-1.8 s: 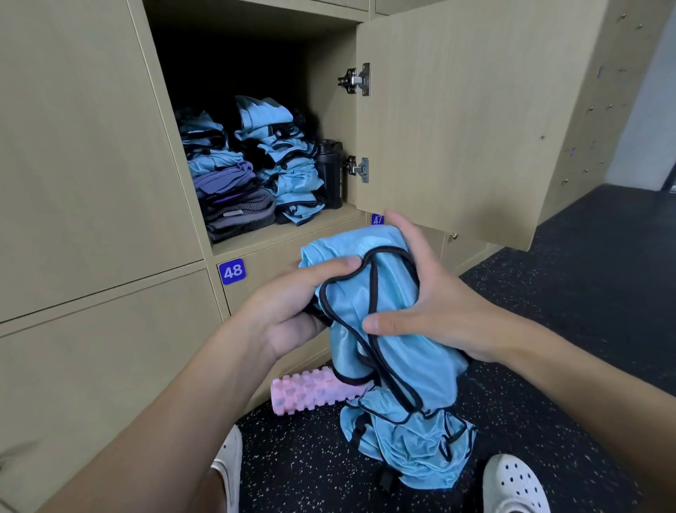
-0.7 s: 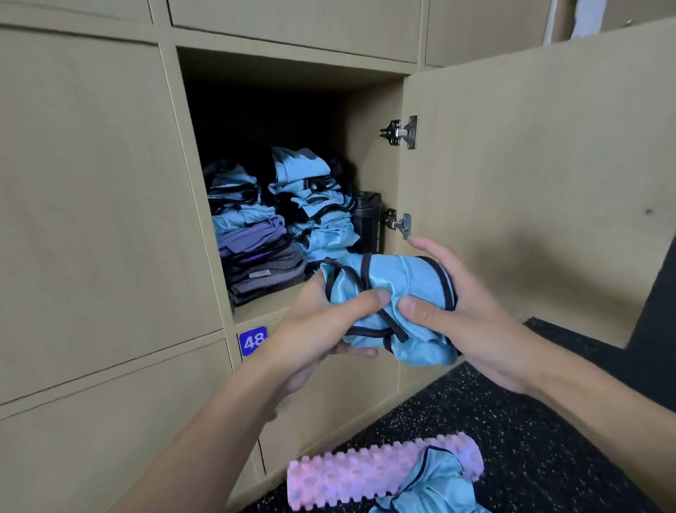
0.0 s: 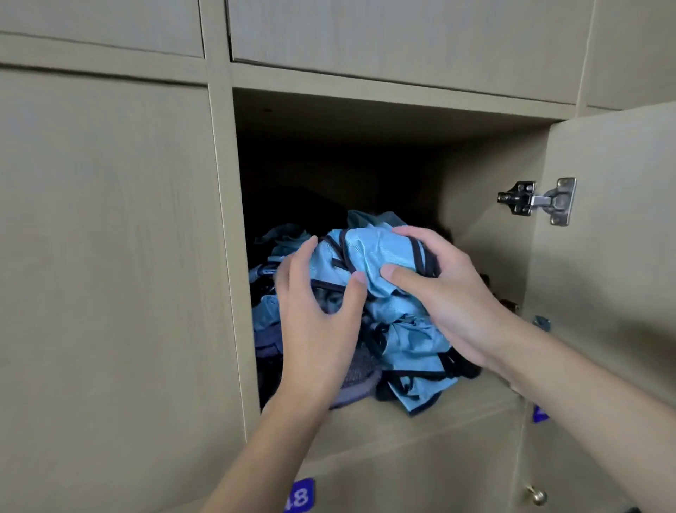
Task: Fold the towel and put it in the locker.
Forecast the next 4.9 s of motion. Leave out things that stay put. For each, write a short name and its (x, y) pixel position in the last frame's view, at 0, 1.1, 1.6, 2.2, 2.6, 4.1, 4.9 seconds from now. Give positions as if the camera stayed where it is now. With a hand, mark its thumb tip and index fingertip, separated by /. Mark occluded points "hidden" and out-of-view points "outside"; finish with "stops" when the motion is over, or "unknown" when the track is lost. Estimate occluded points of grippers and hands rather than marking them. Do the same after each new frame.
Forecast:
light blue towel with black trim: (370, 259) (286, 252) (284, 257) (289, 251) stops
left hand: (361, 271)/(320, 231) (299, 275)/(269, 251) (298, 283)/(264, 259) (300, 285)/(263, 256) (310, 307)/(268, 269) outside outside
right hand: (377, 263)/(386, 226) (285, 262)/(282, 226) (283, 266)/(289, 233) (302, 278)/(305, 241) (314, 281)/(311, 241) outside outside

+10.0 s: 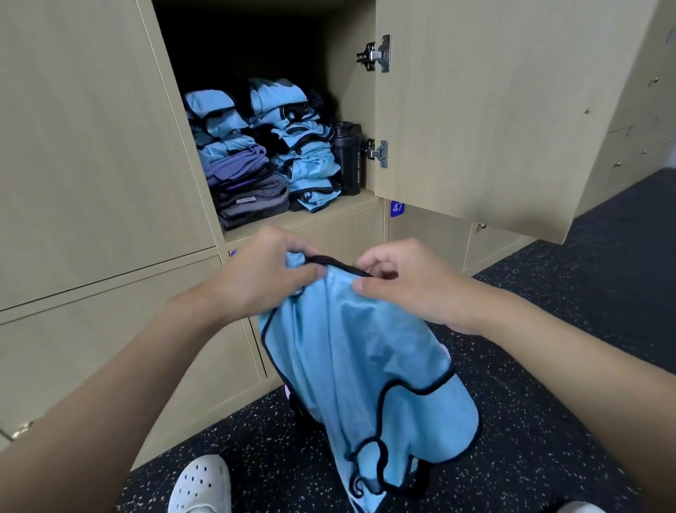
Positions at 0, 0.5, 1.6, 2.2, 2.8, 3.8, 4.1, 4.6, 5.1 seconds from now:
light blue towel with black trim: (370, 365) (358, 395) (343, 387) (338, 368) (323, 372) (342, 387) (348, 376) (352, 380) (373, 360)
left hand: (324, 268)/(324, 275) (364, 318)/(361, 309) (366, 293)/(347, 293) (314, 259)/(328, 252) (317, 262)/(322, 249) (338, 231)/(338, 221) (340, 248)/(338, 231) (331, 242)/(330, 254) (346, 251)/(346, 268)
right hand: (351, 283)/(351, 284) (344, 294)/(342, 293) (374, 257)/(358, 245) (377, 238)/(374, 232) (369, 257)/(380, 261) (334, 288)/(324, 298) (362, 251)/(351, 260) (353, 258)/(362, 274) (367, 225)/(374, 239)

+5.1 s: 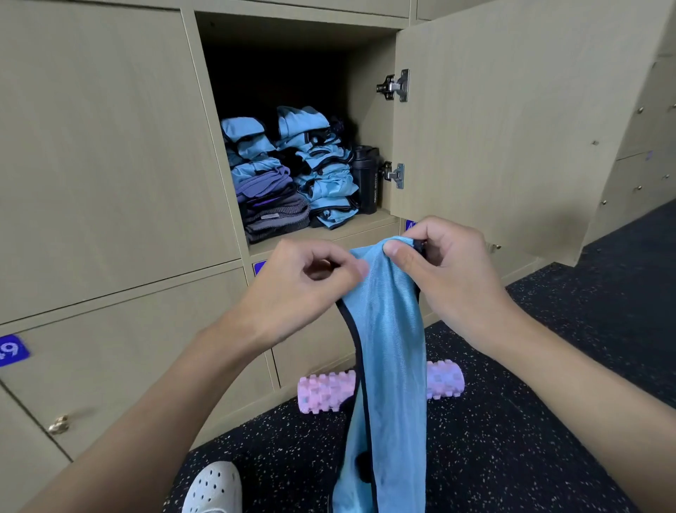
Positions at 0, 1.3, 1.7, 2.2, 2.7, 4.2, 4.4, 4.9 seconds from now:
light blue towel with black trim: (389, 365) (380, 351) (389, 357) (404, 362) (388, 357) (388, 375) (394, 377) (400, 353)
left hand: (366, 265)/(366, 281) (356, 250)/(325, 189) (347, 240)/(312, 186) (390, 282)/(338, 197) (369, 252)/(311, 185) (358, 255)/(305, 213) (393, 295)/(327, 232) (386, 291)/(317, 226)
right hand: (386, 243)/(391, 256) (388, 264)/(424, 186) (392, 268)/(415, 180) (400, 269)/(436, 169) (418, 268)/(430, 200) (384, 307)/(415, 209) (407, 264)/(453, 183) (406, 262)/(456, 183)

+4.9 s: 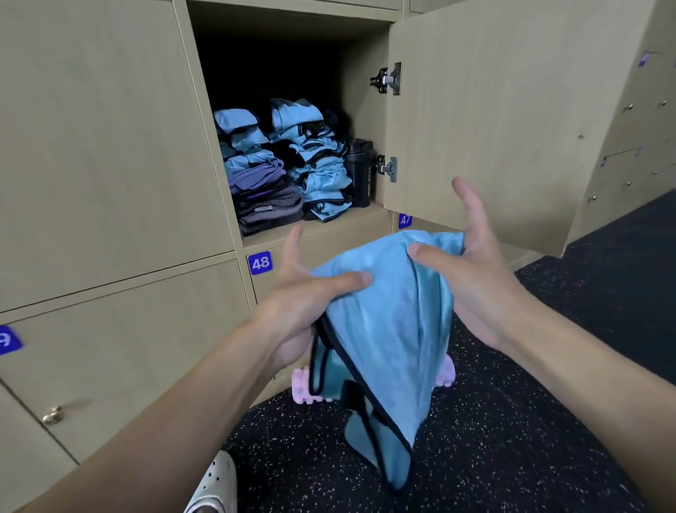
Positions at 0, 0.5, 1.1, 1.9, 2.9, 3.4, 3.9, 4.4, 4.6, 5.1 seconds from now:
light blue towel with black trim: (389, 338) (399, 344) (382, 355) (381, 356) (378, 361) (367, 346) (372, 338) (382, 326) (382, 330) (384, 305)
left hand: (376, 279)/(309, 216) (375, 277)/(308, 240) (333, 273)/(346, 256) (339, 286)/(317, 301) (398, 286)/(384, 290) (348, 243)/(346, 238) (379, 275)/(317, 202) (397, 304)/(359, 244) (385, 298)/(354, 223) (371, 260)/(328, 225)
right hand: (395, 249)/(444, 173) (403, 253)/(444, 177) (423, 259)/(419, 249) (425, 295)/(465, 298) (390, 303)/(364, 294) (368, 309)/(384, 235) (366, 295)/(389, 220) (389, 292)/(383, 266) (390, 285)/(383, 259) (375, 289)/(389, 205)

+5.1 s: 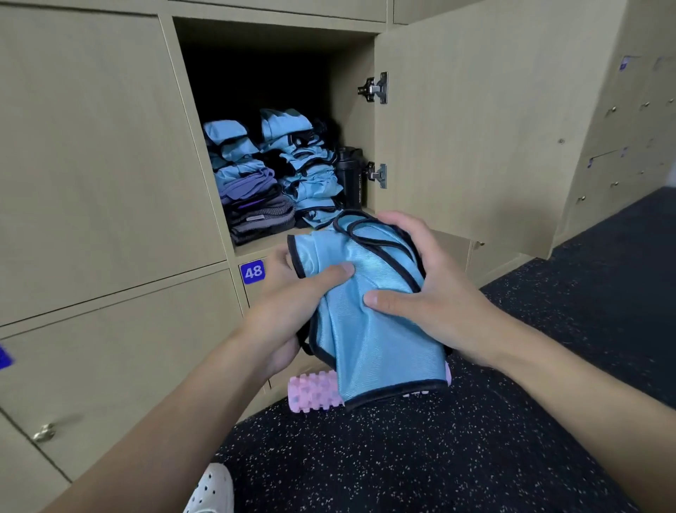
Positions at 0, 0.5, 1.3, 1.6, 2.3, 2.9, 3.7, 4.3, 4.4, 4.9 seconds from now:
light blue towel with black trim: (372, 312) (377, 311) (309, 180) (298, 130) (288, 92) (278, 116) (281, 108) (280, 102) stops
left hand: (358, 268)/(316, 234) (362, 333)/(353, 228) (304, 199)/(287, 161) (291, 140)/(275, 120) (284, 93)/(268, 74) (271, 114)/(258, 104) (272, 102)/(260, 97) (301, 114)/(291, 106) (322, 120)/(312, 115) (476, 134)/(467, 112)
right hand: (362, 297)/(373, 214) (371, 296)/(374, 238) (327, 180)/(314, 164) (304, 116)/(318, 72) (295, 94)/(304, 72) (280, 111)/(284, 103) (288, 104)/(293, 93) (317, 116)/(321, 109) (337, 126)/(340, 119) (513, 163)/(529, 143)

